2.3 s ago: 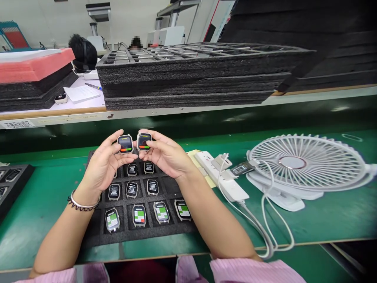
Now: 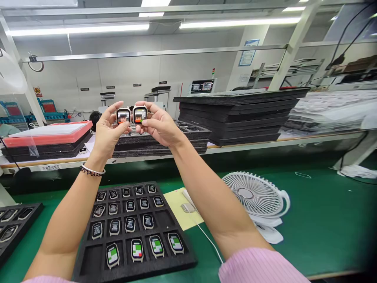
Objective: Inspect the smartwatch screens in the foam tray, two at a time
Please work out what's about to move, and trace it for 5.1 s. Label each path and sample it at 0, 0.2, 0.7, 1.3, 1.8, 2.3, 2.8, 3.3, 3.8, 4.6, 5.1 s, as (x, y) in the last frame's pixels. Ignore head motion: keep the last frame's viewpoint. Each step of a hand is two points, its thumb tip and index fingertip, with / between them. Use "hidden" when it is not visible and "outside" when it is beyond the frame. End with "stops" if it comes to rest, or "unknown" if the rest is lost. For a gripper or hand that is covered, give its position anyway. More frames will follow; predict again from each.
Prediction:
smartwatch body: (123, 116) (124, 123) (126, 169) (127, 190) (128, 193) (128, 193) (128, 194) (126, 197) (99, 242) (101, 241) (102, 240)
smartwatch body: (140, 115) (140, 122) (139, 168) (138, 191) (138, 194) (139, 194) (140, 195) (141, 192) (163, 213) (167, 223) (167, 223)
smartwatch body: (112, 255) (112, 255) (112, 255) (112, 255) (112, 255) (112, 255) (112, 255) (112, 255) (112, 255) (113, 254) (115, 214)
smartwatch body: (137, 250) (137, 250) (137, 250) (137, 250) (137, 250) (137, 250) (137, 250) (137, 250) (137, 250) (136, 251) (142, 216)
left hand: (135, 123)/(124, 103) (135, 129)/(125, 111) (132, 175)/(126, 159) (132, 193)/(128, 183) (130, 195)/(128, 186) (128, 194)/(128, 187) (127, 193)/(128, 188) (132, 199)/(128, 191) (103, 249)/(102, 233) (112, 259)/(110, 247) (117, 225)/(112, 210)
right hand: (139, 123)/(136, 106) (140, 130)/(136, 113) (139, 175)/(136, 161) (137, 193)/(135, 184) (139, 197)/(136, 187) (138, 196)/(136, 188) (137, 195)/(137, 188) (138, 193)/(138, 187) (161, 220)/(158, 204) (134, 261)/(139, 245) (143, 228)/(139, 211)

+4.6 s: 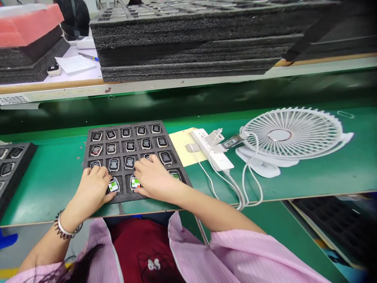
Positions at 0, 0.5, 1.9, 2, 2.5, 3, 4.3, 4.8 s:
smartwatch body: (112, 186) (109, 162) (129, 147) (129, 147) (128, 147) (128, 146) hidden (109, 115)
smartwatch body: (135, 183) (144, 162) (145, 143) (145, 143) (144, 144) (143, 143) hidden (137, 113)
left hand: (112, 189)/(110, 181) (112, 173)/(105, 157) (129, 144)/(129, 140) (130, 146)/(129, 141) (129, 148)/(128, 140) (133, 146)/(128, 140) unknown
right hand: (133, 190)/(137, 179) (145, 177)/(140, 156) (140, 143)/(141, 138) (141, 144)/(141, 137) (141, 147)/(140, 139) (140, 144)/(139, 138) unknown

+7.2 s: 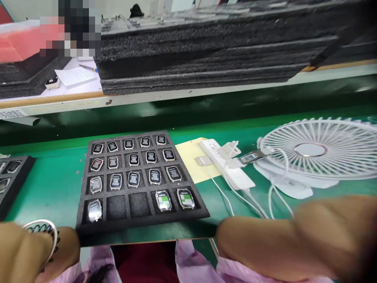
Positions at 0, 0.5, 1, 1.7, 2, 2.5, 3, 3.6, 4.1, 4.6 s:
smartwatch body: hidden hidden (98, 143) (126, 137) (129, 140) (126, 139) (115, 123) hidden hidden (125, 128)
smartwatch body: hidden hidden (213, 140) (147, 134) (150, 137) (148, 136) (139, 124) hidden hidden (149, 127)

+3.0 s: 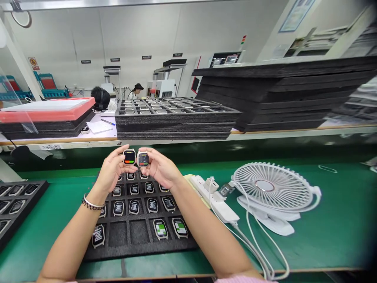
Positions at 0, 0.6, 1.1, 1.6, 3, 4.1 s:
smartwatch body: (129, 156) (132, 92) (139, 77) (135, 160) (134, 186) (131, 188)
smartwatch body: (143, 159) (150, 91) (161, 77) (149, 161) (147, 185) (151, 182)
left hand: (127, 156)/(128, 145) (142, 103)/(132, 76) (157, 87)/(141, 57) (142, 168)/(136, 150) (136, 187)/(134, 178) (137, 190)/(133, 183)
right hand: (145, 152)/(140, 150) (150, 103)/(146, 79) (159, 89)/(156, 61) (150, 170)/(145, 152) (147, 191)/(143, 180) (149, 184)/(148, 177)

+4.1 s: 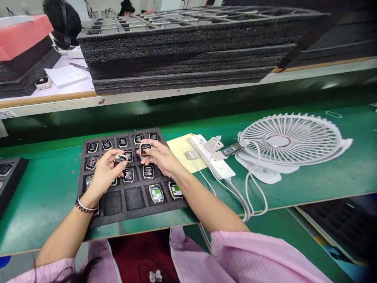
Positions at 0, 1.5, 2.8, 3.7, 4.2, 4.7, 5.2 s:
smartwatch body: (120, 160) (114, 201) stops
smartwatch body: (145, 149) hidden (135, 198) stops
smartwatch body: (156, 193) (158, 193) (124, 161) stops
smartwatch body: (176, 190) (175, 189) (138, 156) stops
left hand: (129, 162)/(123, 153) (157, 200)/(152, 188) (127, 158)/(125, 154) (126, 161)/(125, 154) (124, 160)/(124, 153) (130, 167)/(125, 152) (125, 162)/(124, 152)
right hand: (143, 152)/(141, 142) (176, 196)/(174, 184) (134, 155)/(133, 150) (135, 160)/(133, 151) stops

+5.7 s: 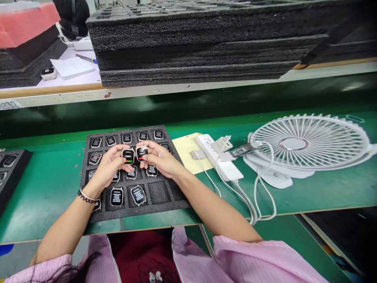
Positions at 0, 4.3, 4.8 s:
smartwatch body: (142, 153) (126, 151) (126, 151)
right hand: (142, 159)/(137, 146) (129, 160)/(122, 144) (130, 160)/(122, 144)

